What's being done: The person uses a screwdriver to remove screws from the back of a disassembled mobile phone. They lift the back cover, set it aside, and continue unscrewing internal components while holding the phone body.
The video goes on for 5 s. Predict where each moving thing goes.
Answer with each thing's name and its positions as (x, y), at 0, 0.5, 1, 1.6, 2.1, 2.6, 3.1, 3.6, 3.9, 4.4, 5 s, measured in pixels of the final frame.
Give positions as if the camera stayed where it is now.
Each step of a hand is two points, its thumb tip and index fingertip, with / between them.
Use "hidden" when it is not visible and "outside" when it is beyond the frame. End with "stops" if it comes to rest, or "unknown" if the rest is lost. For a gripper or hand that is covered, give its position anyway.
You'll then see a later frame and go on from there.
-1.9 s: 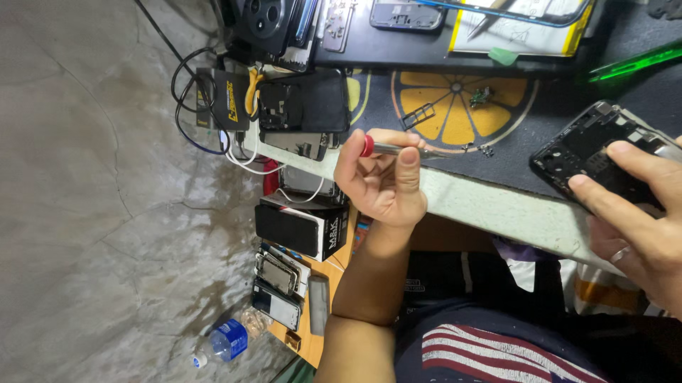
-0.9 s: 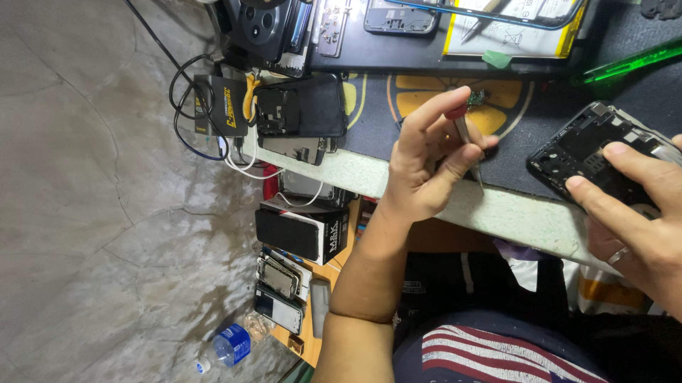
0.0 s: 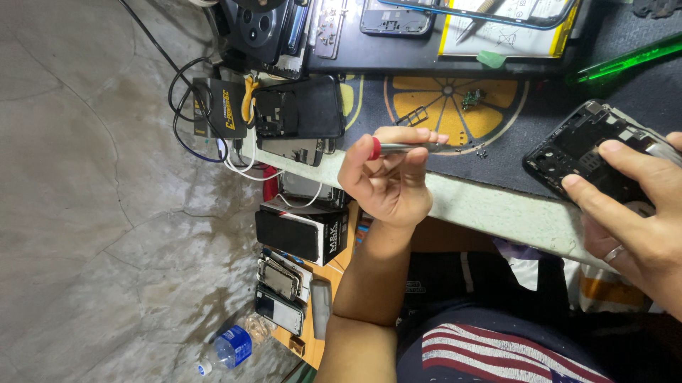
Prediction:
silver screwdriver with red cap: (407, 148) (404, 148) (409, 141) (415, 138) (410, 137) (450, 127) (455, 128) (456, 129) (454, 131) (450, 124) (454, 124)
opened black phone with exposed battery: (613, 173) (613, 173) (613, 175) (612, 177) (616, 169) (621, 170) (621, 172) (622, 170) (625, 171) stops
left hand: (419, 153)/(363, 135) (415, 150)/(363, 137) (422, 144)/(363, 140) (429, 139)/(378, 131) (405, 138)/(354, 123) (445, 125)/(396, 103) (451, 125)/(403, 99) (449, 129)/(400, 106) (446, 129)/(398, 106) (438, 124)/(393, 104) (441, 126)/(399, 103)
right hand: (596, 204)/(577, 181) (598, 207)/(578, 181) (599, 210)/(576, 182) (598, 213)/(576, 185) (586, 203)/(574, 172) (585, 204)/(582, 174) (584, 202)/(578, 172) (585, 202)/(579, 172) (583, 201)/(578, 171) (592, 212)/(585, 157) (597, 210)/(587, 156)

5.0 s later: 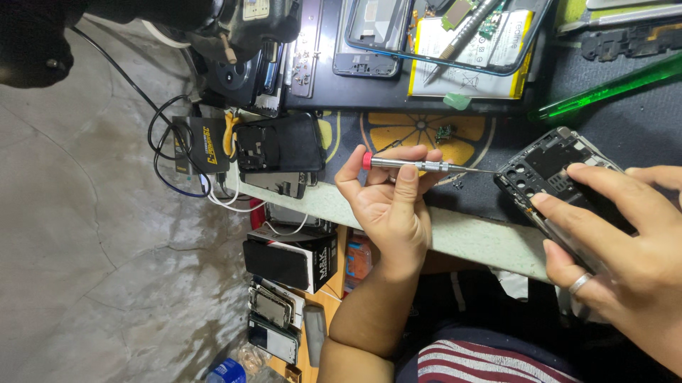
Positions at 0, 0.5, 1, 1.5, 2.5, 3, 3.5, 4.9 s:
silver screwdriver with red cap: (420, 165) (421, 167) (422, 172) (428, 183) (492, 205) (498, 206) (491, 202) (491, 201)
left hand: (407, 168)/(367, 146) (409, 168)/(367, 148) (414, 172)/(368, 152) (426, 187)/(375, 171) (512, 198)/(504, 199) (507, 195)/(495, 193) (494, 200)/(485, 196) (506, 203)/(492, 211)
right hand: (559, 242)/(544, 192) (557, 239)/(543, 192) (558, 237)/(542, 200) (563, 235)/(542, 201) (548, 238)/(538, 206) (549, 232)/(542, 206) stops

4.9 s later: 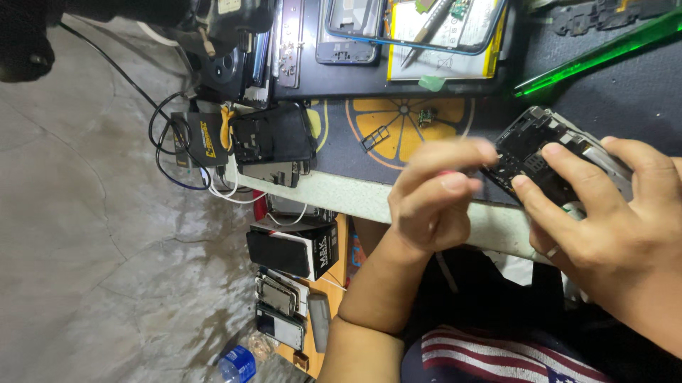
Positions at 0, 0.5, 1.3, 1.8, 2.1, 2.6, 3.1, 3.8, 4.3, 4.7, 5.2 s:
silver screwdriver with red cap: (458, 172) (455, 171) (344, 172) (356, 162) (379, 165) (391, 162) (392, 160) (379, 161) (392, 155) (390, 157) (402, 125)
opened black phone with exposed battery: (563, 178) (559, 176) (560, 174) (541, 173) (539, 174) (541, 175) (541, 176) (538, 182) (526, 211) (522, 204) (502, 191)
left hand: (477, 175)/(454, 179) (484, 171)/(457, 181) (375, 165)/(295, 181) (383, 162)/(311, 154) (403, 166)/(338, 159) (412, 160)/(354, 151) (413, 159)/(358, 147) (400, 167)/(326, 137) (416, 158)/(343, 128) (405, 157)/(336, 127) (404, 124)/(341, 99)
right hand: (535, 205)/(524, 178) (532, 205)/(521, 176) (530, 203)/(516, 175) (513, 210)/(498, 176) (508, 210)/(498, 174) (508, 207)/(500, 169) (508, 209)/(500, 169) (512, 212)/(500, 166) (509, 236)/(512, 181) (563, 253)/(529, 193) (495, 244)/(510, 186)

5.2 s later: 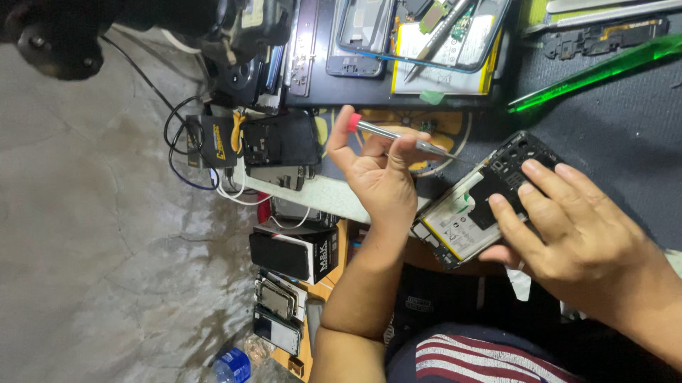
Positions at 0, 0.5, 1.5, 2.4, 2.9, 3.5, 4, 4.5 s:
silver screwdriver with red cap: (401, 137) (406, 140) (414, 146) (412, 154) (411, 158) (417, 158) (422, 165) (438, 184)
left hand: (403, 136)/(346, 110) (414, 138)/(359, 115) (423, 141)/(367, 116) (421, 151)/(360, 133) (425, 161)/(361, 144) (431, 159)/(371, 140) (441, 169)/(381, 155) (473, 184)/(414, 179)

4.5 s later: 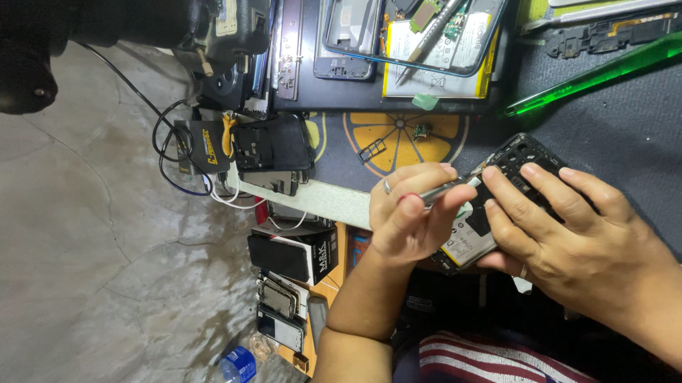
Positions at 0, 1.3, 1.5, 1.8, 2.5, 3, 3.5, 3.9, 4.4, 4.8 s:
silver screwdriver with red cap: (437, 193) (467, 179) (450, 163) (458, 177) (460, 177) (466, 179) (469, 184) (475, 183) (471, 177) (474, 182)
left hand: (474, 189)/(410, 193) (473, 180)/(456, 173) (470, 166)/(432, 148) (471, 173)/(438, 162) (464, 176)/(445, 160) (482, 187)/(449, 167) (479, 189)/(462, 176) (483, 184)/(460, 173) (473, 172)/(462, 166) (476, 180)/(462, 173)
right hand: (483, 249)/(495, 198) (500, 241)/(496, 202) (487, 248)/(503, 197) stops

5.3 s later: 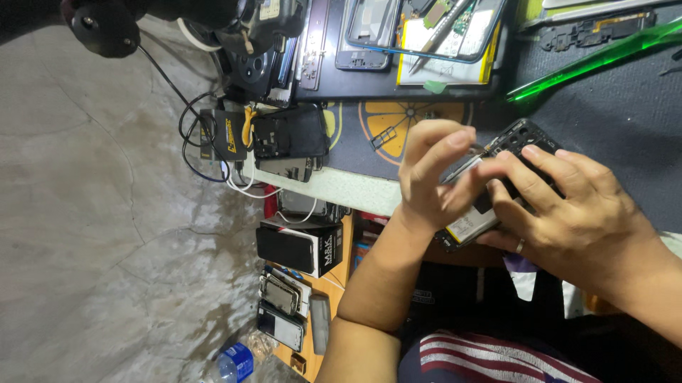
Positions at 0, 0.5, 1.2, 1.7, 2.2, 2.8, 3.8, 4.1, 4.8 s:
silver screwdriver with red cap: (474, 148) (463, 149) (456, 148) (350, 149) (365, 153) (372, 152) (431, 148) (434, 148) (441, 150)
left hand: (496, 156)/(456, 140) (479, 148)/(452, 137) (467, 150)/(450, 143) (356, 150)/(300, 136) (385, 155)/(336, 142) (394, 153)/(350, 140) (429, 150)/(378, 113) (439, 148)/(384, 113) (447, 146)/(392, 113)
right hand: (483, 225)/(503, 180) (494, 215)/(493, 183) (482, 230)/(497, 185) (476, 232)/(494, 184) (489, 236)/(501, 184) (484, 239)/(496, 189) (519, 206)/(519, 183) (520, 199)/(524, 181) (517, 202)/(525, 185)

